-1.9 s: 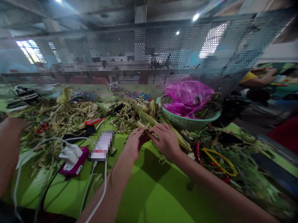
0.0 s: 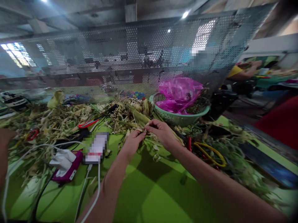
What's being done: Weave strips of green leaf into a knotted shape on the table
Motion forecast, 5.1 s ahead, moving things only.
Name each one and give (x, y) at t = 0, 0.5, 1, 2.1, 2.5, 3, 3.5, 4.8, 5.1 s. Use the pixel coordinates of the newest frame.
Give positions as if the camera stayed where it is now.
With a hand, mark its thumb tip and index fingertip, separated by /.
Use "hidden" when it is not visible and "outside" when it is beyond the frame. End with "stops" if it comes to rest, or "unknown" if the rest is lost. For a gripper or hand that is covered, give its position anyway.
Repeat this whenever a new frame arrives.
knotted leaf piece with trailing end: (145, 131) (144, 133) (146, 132) (144, 127) (143, 128) (145, 127) (147, 128) (137, 129) (137, 130)
left hand: (148, 132)/(149, 132) (150, 135)/(150, 138) (149, 133)/(150, 136) (146, 131)/(147, 131) (143, 130)/(145, 131) (145, 131)/(145, 133) (146, 132)/(148, 135) (139, 126)/(137, 127) (138, 127)/(136, 128)
right hand: (146, 127)/(147, 128) (144, 130)/(144, 130) (145, 125)/(145, 124) (148, 126)/(148, 127) (145, 126)/(146, 125) (148, 124)/(148, 124) (151, 120)/(153, 121) (142, 131)/(143, 133) (141, 135)/(141, 137)

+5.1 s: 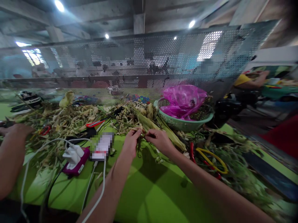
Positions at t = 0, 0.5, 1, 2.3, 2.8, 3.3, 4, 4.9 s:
knotted leaf piece with trailing end: (141, 132) (136, 151) (133, 161) (121, 166) stops
long pale green leaf strip: hidden hidden hidden (158, 156) (152, 148) (159, 142) (158, 147) (159, 147)
left hand: (143, 130)/(141, 130) (138, 139)/(136, 140) (139, 148)/(137, 148) (156, 164)/(153, 165) (144, 152)/(142, 161) (144, 151)/(144, 152) (155, 143)/(152, 143) (140, 142)/(135, 135)
right hand: (145, 137)/(145, 139) (161, 154)/(157, 153) (167, 166)/(162, 164) (175, 158)/(170, 154) (165, 150)/(163, 150) (175, 147)/(174, 144) (165, 158)/(164, 149) (184, 149)/(185, 146)

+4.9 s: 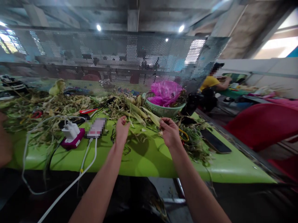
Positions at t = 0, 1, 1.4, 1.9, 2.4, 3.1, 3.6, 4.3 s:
left hand: (130, 122)/(126, 117) (141, 126)/(142, 128) (143, 125)/(142, 129) (145, 127)/(144, 128) (145, 127)/(143, 128) (144, 128)/(142, 127) (145, 130)/(144, 127) (146, 129)/(145, 129)
right hand: (161, 122)/(162, 120) (146, 129)/(143, 128) (144, 130)/(142, 130) (143, 130)/(145, 130) (144, 130)/(145, 130) (144, 130)/(144, 127) (145, 129)/(145, 129) (145, 129)/(149, 127)

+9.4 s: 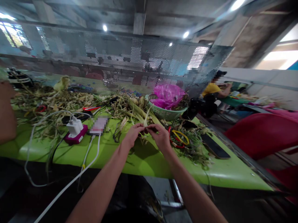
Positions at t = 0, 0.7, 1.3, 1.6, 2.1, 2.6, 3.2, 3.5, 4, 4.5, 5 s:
long pale green leaf strip: (145, 123) (147, 124) (145, 124) (145, 124) (146, 125) (145, 125) (148, 124) (146, 121) (140, 113) (137, 112) (136, 112)
left hand: (145, 129)/(144, 130) (146, 129)/(145, 129) (144, 130)/(144, 129) (146, 128)/(144, 129) (147, 128)/(145, 130) (145, 128)/(143, 129) (149, 129)/(146, 129) (145, 123)/(144, 124) (141, 114)/(139, 115) (138, 114)/(137, 116) (136, 116)/(135, 117)
right hand: (148, 129)/(147, 128) (149, 129)/(149, 129) (147, 130)/(147, 128) (146, 130)/(147, 130) (149, 129)/(149, 128) (147, 129)/(147, 128) (150, 128)/(151, 127) (148, 125)/(147, 123) (143, 114)/(142, 114) (139, 114)/(139, 114) (138, 115)/(138, 115)

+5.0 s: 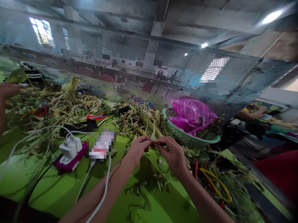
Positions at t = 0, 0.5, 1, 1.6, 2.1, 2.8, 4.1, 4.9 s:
red and yellow handled scissors: (210, 184) (210, 184) (210, 184) (210, 184) (210, 184) (201, 177) (176, 163) (205, 166)
right hand: (157, 144)/(155, 143) (156, 141)/(157, 142) (158, 141)/(159, 142) (158, 142)/(159, 143) (159, 140)/(160, 142) (207, 183)/(202, 170) (168, 165)/(164, 152) (199, 164)/(196, 155)

